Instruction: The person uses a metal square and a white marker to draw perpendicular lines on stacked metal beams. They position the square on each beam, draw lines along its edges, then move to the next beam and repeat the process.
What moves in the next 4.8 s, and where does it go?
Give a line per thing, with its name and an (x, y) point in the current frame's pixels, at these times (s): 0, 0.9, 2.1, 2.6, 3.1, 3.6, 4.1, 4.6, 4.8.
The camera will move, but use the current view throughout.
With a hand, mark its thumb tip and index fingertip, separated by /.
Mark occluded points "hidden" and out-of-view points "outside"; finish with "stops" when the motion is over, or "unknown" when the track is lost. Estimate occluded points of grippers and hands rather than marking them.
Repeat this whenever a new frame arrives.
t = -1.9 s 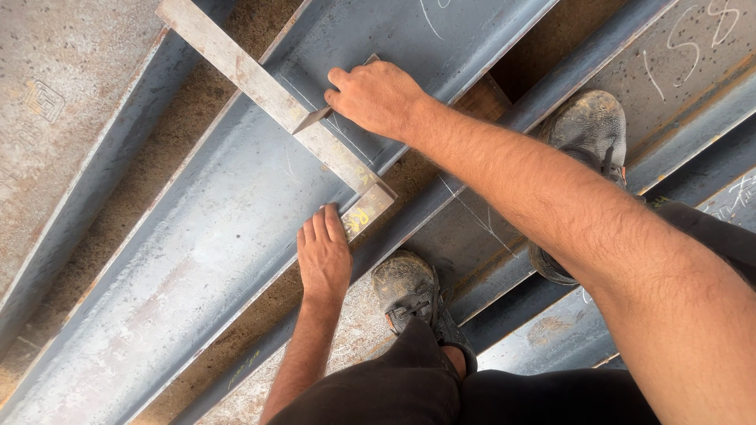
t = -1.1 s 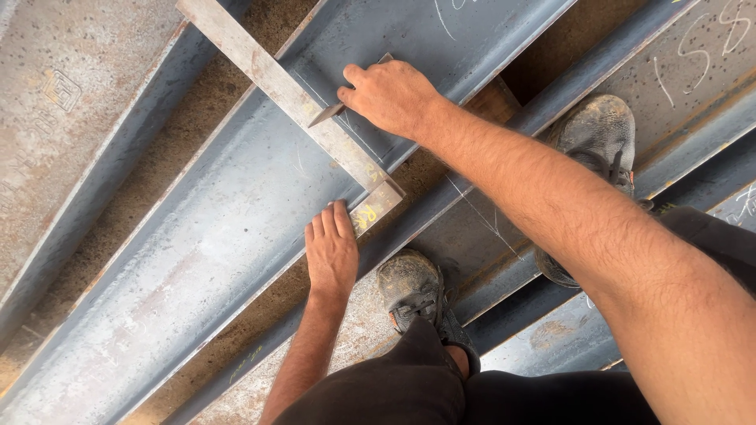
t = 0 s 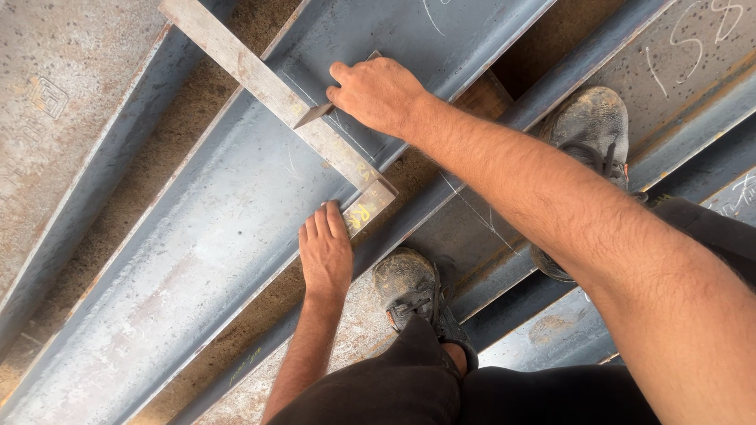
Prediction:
large metal try square: (293, 113) (300, 113) (316, 113) stops
small metal try square: (317, 113) (310, 85) (335, 79) stops
white chalk marker: hidden hidden (395, 163) (407, 189) (391, 174) (390, 174) (284, 69) (257, 60) (274, 57)
right hand: (353, 97)/(341, 91) (356, 89)/(344, 81) (395, 170)/(385, 157) (415, 187)/(416, 189) (389, 179)/(382, 166) (387, 176)/(380, 167) (299, 74)/(287, 64) (270, 67)/(257, 50) (289, 66)/(287, 64)

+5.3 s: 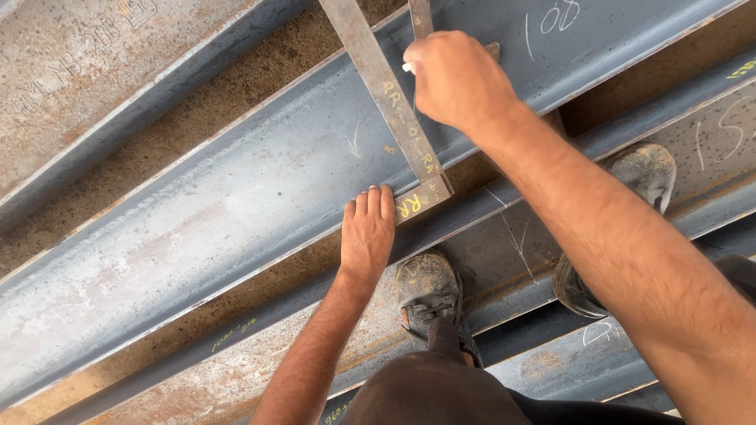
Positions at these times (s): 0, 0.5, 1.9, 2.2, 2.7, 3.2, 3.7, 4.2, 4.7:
large metal try square: (392, 102) (375, 112) (315, 137) stops
small metal try square: (422, 21) (438, 64) (455, 109) (417, 162) (431, 184) (422, 182) stops
white chalk marker: (409, 67) (515, 60) (505, 125) (522, 114) (547, 98) (499, 161) (457, 168) (444, 161) (437, 158)
left hand: (380, 224)/(380, 183) (353, 235)/(354, 208) (330, 249)/(314, 200) (430, 189)/(427, 167) (425, 193)/(425, 177) (424, 185)/(422, 175) (422, 184)/(418, 175) stops
right hand: (417, 66)/(415, 70) (474, 65)/(487, 59) (440, 145)/(454, 128) (451, 142)/(450, 146) (566, 67)/(551, 61) (489, 157)/(495, 159) (470, 181)/(464, 178) (454, 174)/(448, 165) (446, 169)/(440, 163)

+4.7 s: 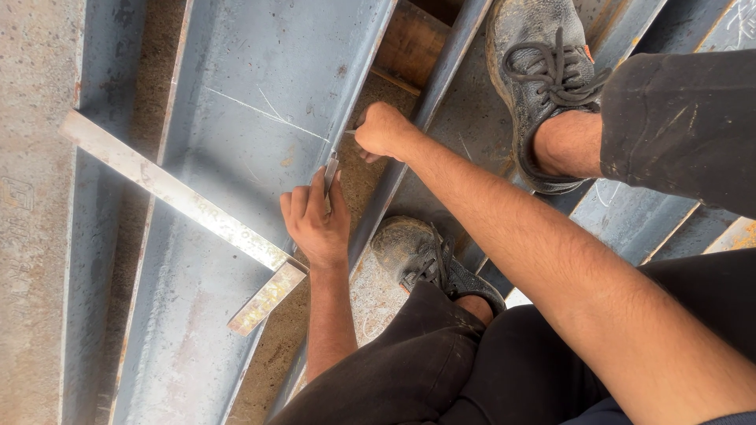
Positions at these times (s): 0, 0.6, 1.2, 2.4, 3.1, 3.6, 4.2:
small metal try square: (331, 174) (333, 175) (335, 172) (336, 171) (76, 196) (176, 92) (174, 124)
white chalk marker: (351, 132) (356, 140) (362, 151) (354, 154) (260, 52) outside outside
left hand: (335, 176)/(322, 171) (336, 178)/(324, 169) (337, 177)/(326, 167) (340, 174)/(328, 165) (102, 208)/(62, 208) (180, 102)/(162, 93) (178, 140)/(162, 132)
right hand: (364, 137)/(360, 134) (351, 140)/(348, 141) (374, 149)/(358, 152) (366, 152)/(349, 152) outside outside outside

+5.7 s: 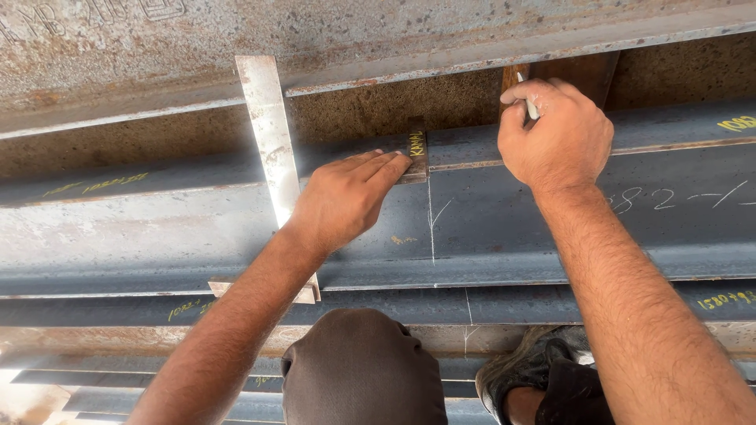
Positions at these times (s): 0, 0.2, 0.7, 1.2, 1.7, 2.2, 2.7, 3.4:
small metal try square: (417, 159) (417, 160) (417, 160) (420, 157) (420, 157) (422, 158) (419, 156) (462, 387)
white chalk marker: (529, 102) (530, 103) (534, 108) (435, 121) (446, 167) (433, 125) (440, 167) (534, 301)
left hand: (383, 175)/(401, 157) (383, 177)/(401, 157) (398, 171)/(408, 153) (394, 169)/(406, 154) (397, 168)/(407, 152) (398, 171)/(406, 157) (399, 162)/(403, 156) (431, 371)/(455, 386)
right hand: (518, 107)/(510, 103) (517, 106)/(510, 104) (521, 103)/(512, 82) (444, 120)/(442, 119) (465, 151)/(453, 159) (433, 125)/(439, 126) (449, 162)/(437, 166) (529, 369)/(524, 289)

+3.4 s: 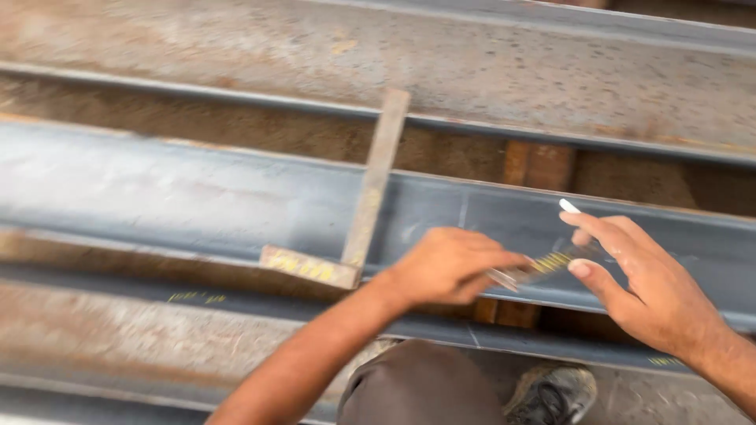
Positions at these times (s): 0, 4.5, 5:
small metal try square: (526, 272) outside outside
right hand: (569, 260)/(561, 212) outside outside

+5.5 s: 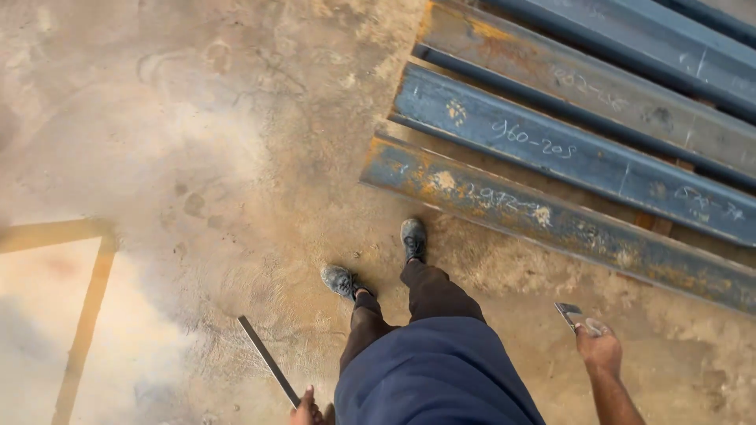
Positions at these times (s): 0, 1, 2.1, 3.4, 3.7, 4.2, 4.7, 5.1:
large metal try square: (274, 368) (409, 185) (478, 196) (443, 201) (438, 200) (438, 199) (413, 188) (429, 194)
small metal try square: (566, 313) (555, 210) (476, 175) (480, 197) (491, 207) stops
white chalk marker: (593, 329) (571, 239) (538, 207) (499, 191) (509, 204) (452, 190) (430, 187) hidden
left hand: (302, 374)/(303, 391) (409, 203)/(403, 217) (448, 201)/(443, 199) (434, 203)/(428, 196) (431, 201)/(428, 196) (430, 200)/(431, 195) (434, 178)/(437, 185) (412, 174)/(401, 171)
right hand: (576, 322)/(589, 320) (556, 240)/(563, 235) (528, 204)/(533, 200) (487, 202)/(493, 192) (499, 216)/(505, 209) (448, 201)/(451, 193) (435, 201)/(434, 189) (437, 201)/(439, 193)

